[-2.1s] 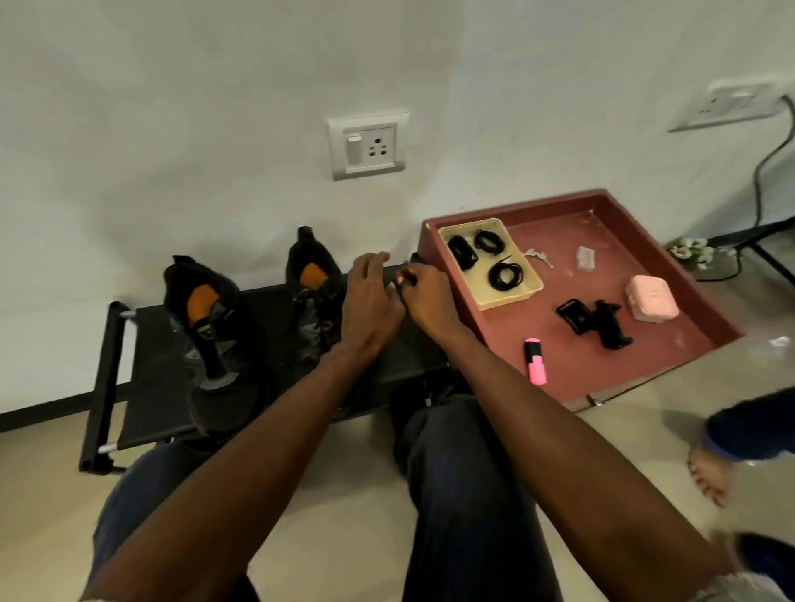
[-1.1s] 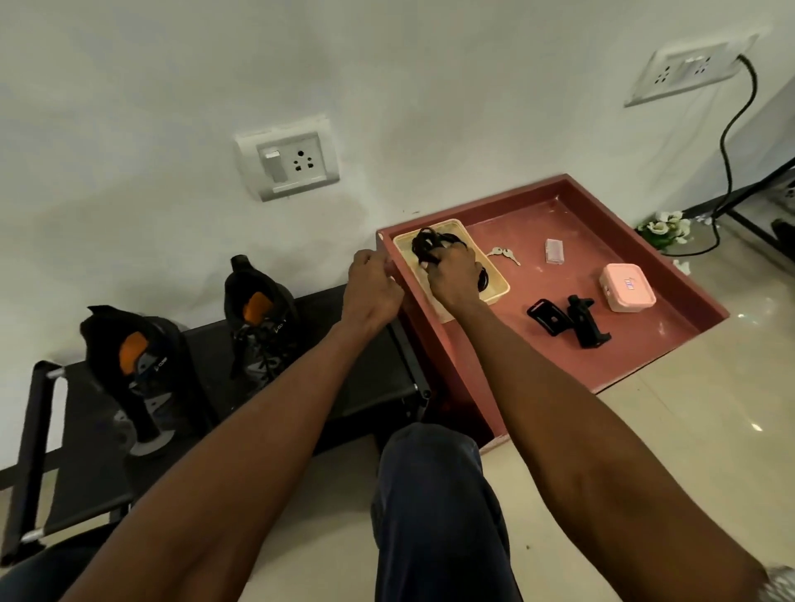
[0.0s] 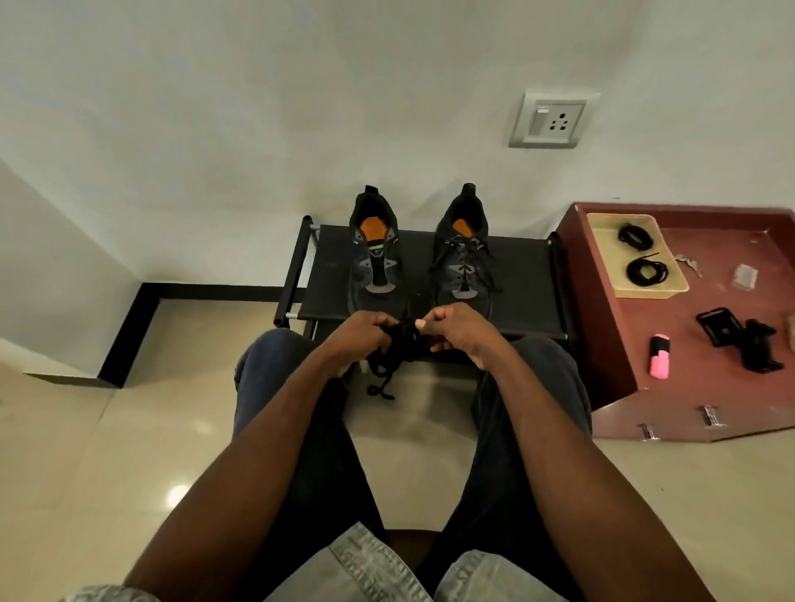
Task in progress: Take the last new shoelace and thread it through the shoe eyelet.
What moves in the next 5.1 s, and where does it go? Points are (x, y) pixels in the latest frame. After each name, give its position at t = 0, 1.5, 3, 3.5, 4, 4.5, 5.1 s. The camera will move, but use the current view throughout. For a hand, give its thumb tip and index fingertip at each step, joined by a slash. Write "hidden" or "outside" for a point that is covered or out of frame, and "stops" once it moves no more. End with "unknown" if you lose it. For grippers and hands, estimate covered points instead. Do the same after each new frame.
black flat shoelace: (395, 350) (372, 401) (381, 359) (392, 397) (387, 403) (383, 379) (377, 380)
left hand: (383, 348)/(403, 336) (383, 340)/(386, 346) (379, 336)/(379, 342) (371, 336)/(371, 342) (378, 341)/(379, 353) stops
right hand: (415, 325)/(418, 333) (416, 329)/(418, 342) (464, 347)/(465, 337) (486, 346)/(489, 341) (461, 337)/(461, 343) (480, 332)/(485, 333) (478, 333)/(488, 332)

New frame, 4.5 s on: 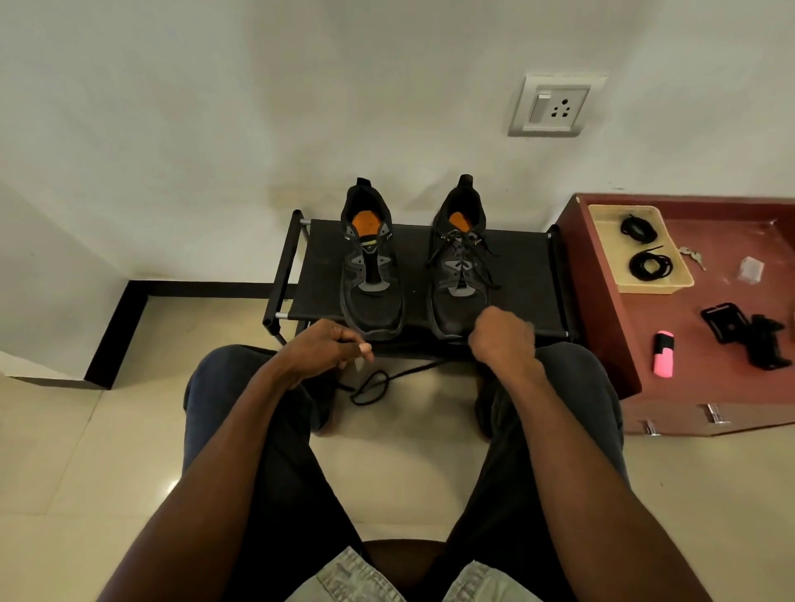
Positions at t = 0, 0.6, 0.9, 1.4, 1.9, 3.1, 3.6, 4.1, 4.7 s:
black flat shoelace: (376, 384) (370, 386) (379, 386) (377, 398) (372, 389) (369, 368) stops
left hand: (369, 343)/(372, 359) (367, 343)/(367, 356) (379, 341)/(379, 354) (371, 336)/(376, 341) (379, 313)/(374, 316) (364, 286)/(373, 269) (372, 285)/(377, 269) (375, 280)/(381, 285) (368, 315)/(367, 317)
right hand: (477, 333)/(483, 333) (475, 334)/(486, 332) (389, 347)/(389, 351) (404, 338)/(405, 315) (386, 322)/(385, 319) (402, 276)/(395, 277) (388, 276)/(390, 277) (378, 267)/(392, 269) (384, 263)/(398, 275)

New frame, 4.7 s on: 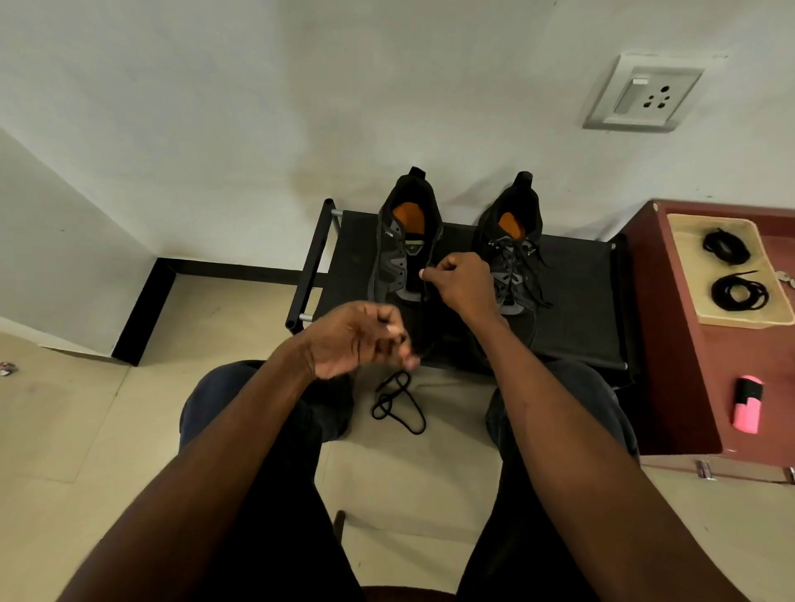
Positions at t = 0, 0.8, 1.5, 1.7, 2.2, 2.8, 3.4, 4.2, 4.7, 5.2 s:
black flat shoelace: (397, 395) (397, 389) (397, 380) (392, 379) (432, 373) (411, 384) (419, 382) (417, 379) (424, 333) (427, 346)
left hand: (400, 338)/(399, 342) (416, 302)/(402, 305) (365, 465)/(351, 465) (401, 328)/(386, 338) (407, 300)/(397, 309) (408, 297)/(404, 316) (401, 368)/(392, 372) (389, 336)/(387, 346) (364, 295)/(363, 305) (379, 290)/(380, 297)
right hand: (421, 271)/(435, 285) (412, 272)/(430, 284) (411, 277)/(435, 288) (422, 309)/(437, 306) (434, 345)/(463, 362) (431, 269)/(451, 281) (412, 277)/(428, 288) (387, 314)/(373, 310) (475, 286)/(478, 275) (466, 273)/(454, 271)

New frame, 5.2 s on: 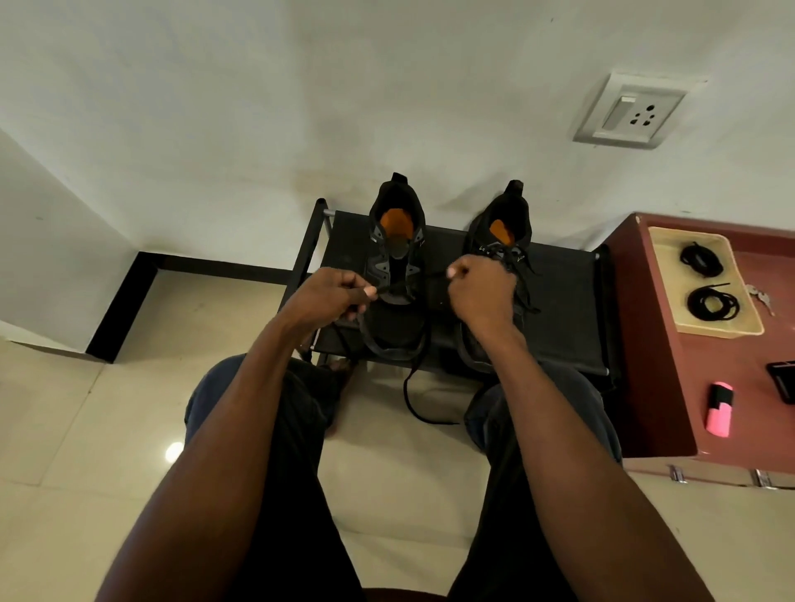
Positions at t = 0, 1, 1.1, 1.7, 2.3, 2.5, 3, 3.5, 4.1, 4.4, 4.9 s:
black flat shoelace: (419, 348) (410, 370) (411, 370) (411, 366) (413, 364) (411, 365) stops
left hand: (372, 290)/(373, 298) (391, 285)/(393, 292) (386, 286)/(389, 290) (404, 299)/(395, 267) (379, 285)/(384, 281) (387, 285)/(391, 284) (356, 268)/(361, 270) (364, 290)/(365, 280) (368, 292)/(367, 283) (366, 291)/(371, 284) (368, 273)/(374, 276)
right hand: (459, 277)/(447, 274) (391, 294)/(380, 286) (411, 286)/(399, 288) (430, 282)/(418, 283) (440, 284)/(438, 270) (386, 286)/(382, 280) (404, 278)/(397, 282) (398, 288)/(389, 294) (394, 295)/(386, 290) (387, 292)/(387, 295) (373, 306)/(379, 287)

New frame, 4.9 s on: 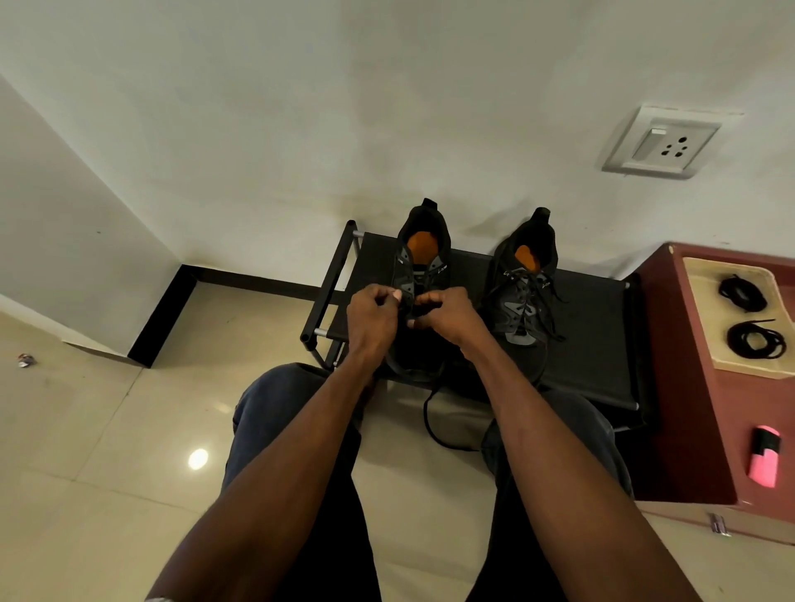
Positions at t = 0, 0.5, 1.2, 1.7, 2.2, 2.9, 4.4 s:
black flat shoelace: (431, 391) (392, 219) (400, 313) (365, 184) (387, 204) (425, 369) (397, 372)
left hand: (395, 293)/(401, 296) (324, 91)/(328, 86) (388, 292)/(388, 304) (309, 53)/(323, 82) (350, 154)/(359, 174) (404, 328)/(392, 324) (416, 306)/(415, 314)
right hand: (399, 325)/(405, 307) (405, 328)/(415, 303) (408, 325)/(419, 298) (409, 326)/(425, 298) (407, 328)/(422, 298) (439, 319)/(446, 324) (426, 309)/(420, 316)

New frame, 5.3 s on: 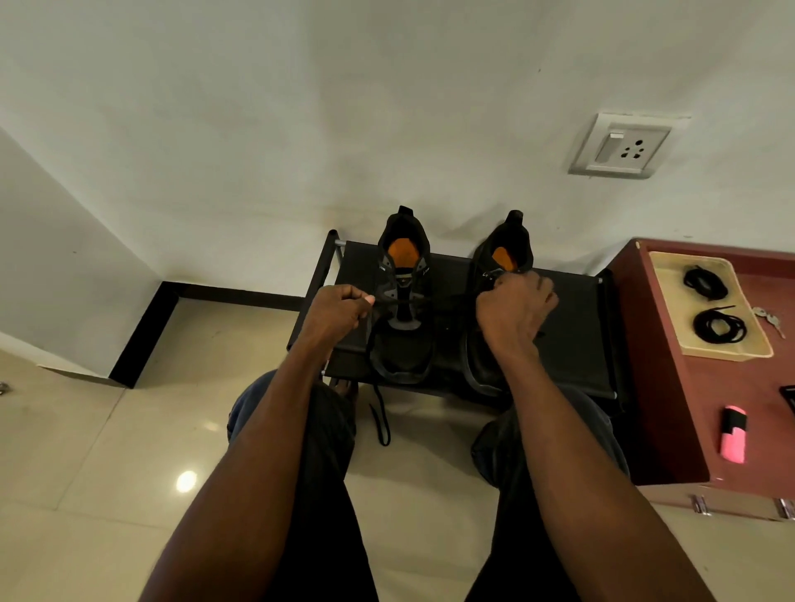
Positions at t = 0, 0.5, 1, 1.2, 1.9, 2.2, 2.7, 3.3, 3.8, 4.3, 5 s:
black flat shoelace: (404, 310) (407, 307) (385, 360) (382, 360) (376, 403) (375, 402) (376, 405) (378, 409) (385, 248) (385, 313) (378, 268)
left hand: (371, 296)/(373, 305) (377, 297)/(383, 301) (389, 306)/(394, 304) (392, 300)/(387, 291) (375, 303)/(384, 299) (373, 308)/(384, 301) (379, 310)/(382, 302) (387, 303)/(391, 306) (354, 163)/(364, 167) (372, 307)/(360, 263) (351, 215)/(363, 240)
right hand: (498, 298)/(498, 292) (459, 302)/(449, 304) (400, 306)/(395, 305) (398, 309)/(396, 313) (407, 303)/(410, 301) (404, 309)/(397, 312) (400, 305)/(397, 307) (397, 323)/(396, 293) (389, 327)/(406, 280) stops

